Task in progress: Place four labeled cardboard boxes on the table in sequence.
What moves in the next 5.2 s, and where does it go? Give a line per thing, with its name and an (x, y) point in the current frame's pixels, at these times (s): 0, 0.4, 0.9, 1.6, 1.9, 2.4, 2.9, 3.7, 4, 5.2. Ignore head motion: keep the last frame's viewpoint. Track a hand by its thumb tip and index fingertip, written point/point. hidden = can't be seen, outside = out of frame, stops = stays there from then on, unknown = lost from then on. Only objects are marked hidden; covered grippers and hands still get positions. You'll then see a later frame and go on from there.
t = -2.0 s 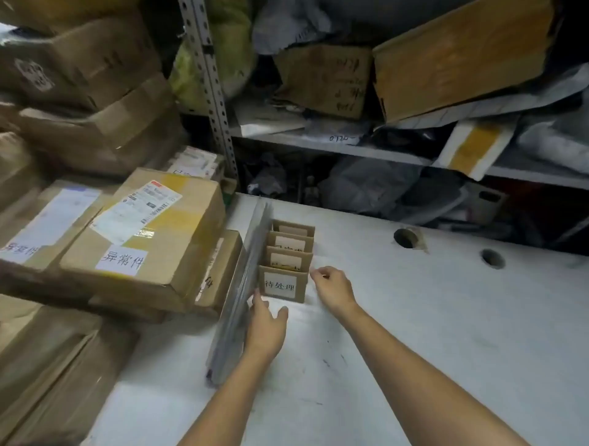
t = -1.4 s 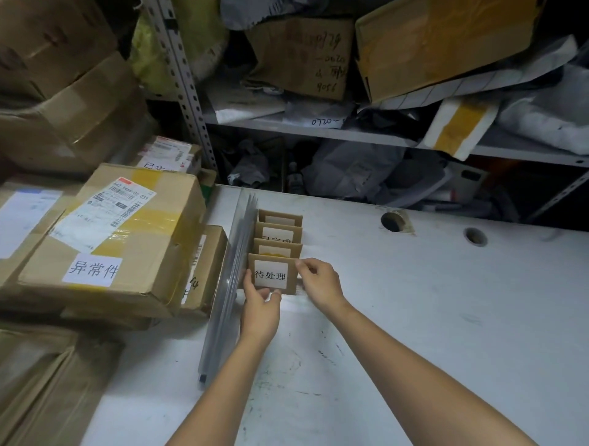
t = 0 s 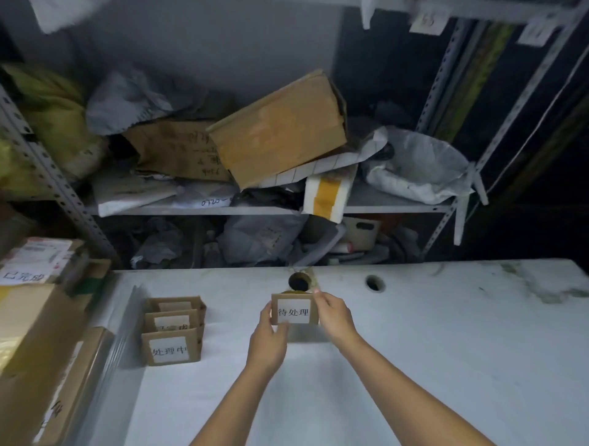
cardboard sign labeled 待处理: (294, 309) (318, 306) stops
cardboard sign labeled 处理中: (171, 348) (171, 348) (171, 348) (171, 348) (171, 348) (171, 347) (198, 357) (379, 321) (409, 309) (419, 303)
left hand: (284, 318)/(272, 297) (299, 309)/(304, 301) (304, 306)/(308, 304) (285, 329)/(285, 321) (168, 375)/(164, 364) (173, 364)/(144, 345) (169, 369)/(175, 363) (353, 329)/(357, 326) (390, 313)/(397, 313) (408, 303)/(417, 306)
right hand: (317, 288)/(305, 302) (336, 284)/(326, 300) (340, 283)/(330, 297) (345, 283)/(344, 284) (246, 309)/(244, 307) (197, 323)/(192, 336) (223, 324)/(215, 347) (407, 298)/(396, 314) (430, 288)/(424, 303) (437, 287)/(431, 297)

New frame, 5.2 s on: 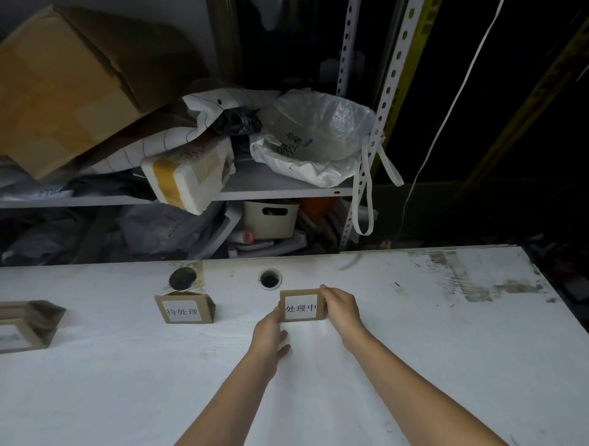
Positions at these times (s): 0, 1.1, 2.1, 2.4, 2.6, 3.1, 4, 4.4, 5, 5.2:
cardboard sign labeled 已完成: (15, 336) (15, 336) (23, 336) (18, 335) (44, 318) (226, 325) (411, 301) (412, 302) (414, 303) (406, 306)
left hand: (278, 308)/(287, 312) outside outside outside outside/(22, 320) (190, 327)/(202, 328) (391, 302)/(396, 309) (393, 306)/(406, 313) (385, 306)/(395, 317) (373, 304)/(374, 309)
right hand: (323, 287)/(314, 299) (105, 304)/(108, 302) (41, 309)/(38, 326) (42, 307)/(34, 335) (61, 293)/(62, 324) (265, 301)/(252, 316) (435, 279)/(424, 295) (437, 282)/(424, 301) (434, 285)/(426, 300) (441, 276)/(437, 278)

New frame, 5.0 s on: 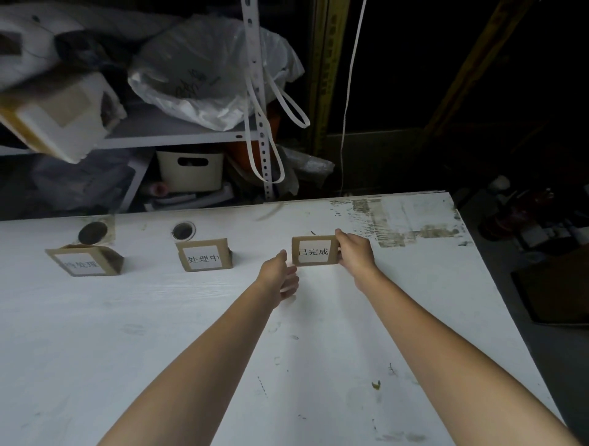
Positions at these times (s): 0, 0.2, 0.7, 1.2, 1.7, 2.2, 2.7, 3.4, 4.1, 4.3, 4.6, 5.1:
cardboard sign labeled 异常件: outside outside outside outside outside outside outside (209, 235) (368, 253) (394, 249) (402, 250) (412, 247)
left hand: (284, 253)/(295, 264) (262, 251)/(269, 256) outside outside outside outside outside (166, 231)/(193, 239) (339, 248)/(345, 255) (367, 246)/(364, 252) (380, 247)/(386, 257) (387, 243)/(395, 252)
right hand: (335, 231)/(328, 246) (332, 222)/(335, 224) (5, 209)/(14, 212) outside outside outside outside (231, 202)/(220, 219) (400, 229)/(388, 244) (419, 227)/(411, 241) (422, 227)/(416, 246) (429, 229)/(423, 243)

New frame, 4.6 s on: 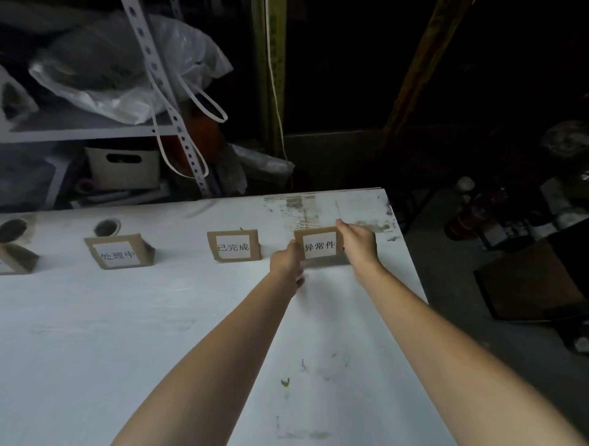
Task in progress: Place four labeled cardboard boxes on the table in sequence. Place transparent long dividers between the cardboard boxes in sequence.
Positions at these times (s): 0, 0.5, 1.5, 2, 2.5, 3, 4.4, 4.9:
cardboard sign labeled 异常件: (318, 244) (330, 242) stops
left hand: (295, 241)/(303, 251) (307, 238)/(316, 247) (308, 241)/(306, 249) (220, 222)/(207, 205) outside unknown
right hand: (338, 221)/(334, 240) (350, 223)/(346, 238) (350, 224)/(352, 235) (307, 204)/(310, 188) outside outside outside outside

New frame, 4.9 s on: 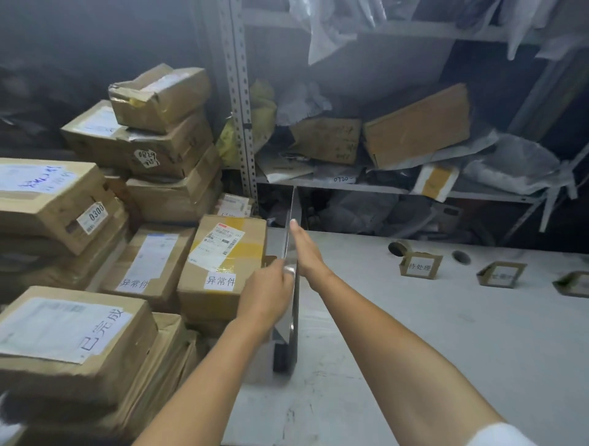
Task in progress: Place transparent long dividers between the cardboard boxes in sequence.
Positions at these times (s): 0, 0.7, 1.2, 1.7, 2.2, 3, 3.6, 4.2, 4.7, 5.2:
long transparent divider with dark strip: (290, 262) (467, 268) (515, 288) (507, 291) (510, 292) (512, 298) (521, 294) stops
long transparent divider with dark strip: hidden hidden hidden hidden hidden hidden hidden (290, 295) (289, 295) (315, 236)
left hand: (287, 265)/(287, 259) (459, 269)/(440, 280) (509, 295)/(490, 302) (499, 303)/(483, 307) (499, 306)/(487, 309) (496, 313)/(482, 313) (324, 279)/(319, 277) (299, 310)/(298, 317) (284, 298)/(283, 302) (317, 241)/(316, 256)
right hand: (288, 220)/(288, 226) (457, 224)/(445, 228) (487, 256)/(473, 259) (477, 264)/(465, 266) (479, 263)/(466, 267) (482, 264)/(471, 270) (393, 235)/(388, 232) (292, 272)/(300, 267) (281, 260)/(299, 254) (313, 194)/(321, 193)

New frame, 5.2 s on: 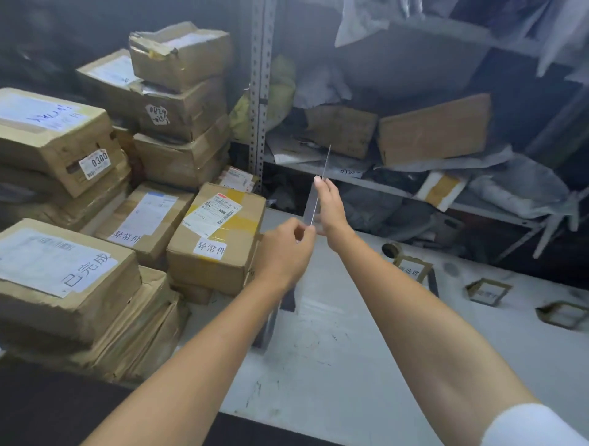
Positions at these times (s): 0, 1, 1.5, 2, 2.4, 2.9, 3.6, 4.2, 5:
long transparent divider with dark strip: (310, 219) (480, 349) (478, 371) (479, 370) (479, 374) (479, 372) (475, 374) (475, 375) (447, 332)
left hand: (310, 223)/(307, 238) (498, 348)/(470, 346) (497, 379)/(478, 377) (490, 377)/(479, 359) (489, 383)/(483, 363) (498, 385)/(479, 359) (490, 388)/(475, 363) (491, 388)/(468, 362) (260, 285)/(255, 281)
right hand: (316, 177)/(324, 179) (473, 290)/(462, 286) (475, 313)/(466, 312) (475, 312)/(460, 311) (473, 310)/(458, 309) (470, 309)/(454, 305) (473, 309)/(456, 307) (474, 305)/(465, 307) (302, 270)/(309, 261)

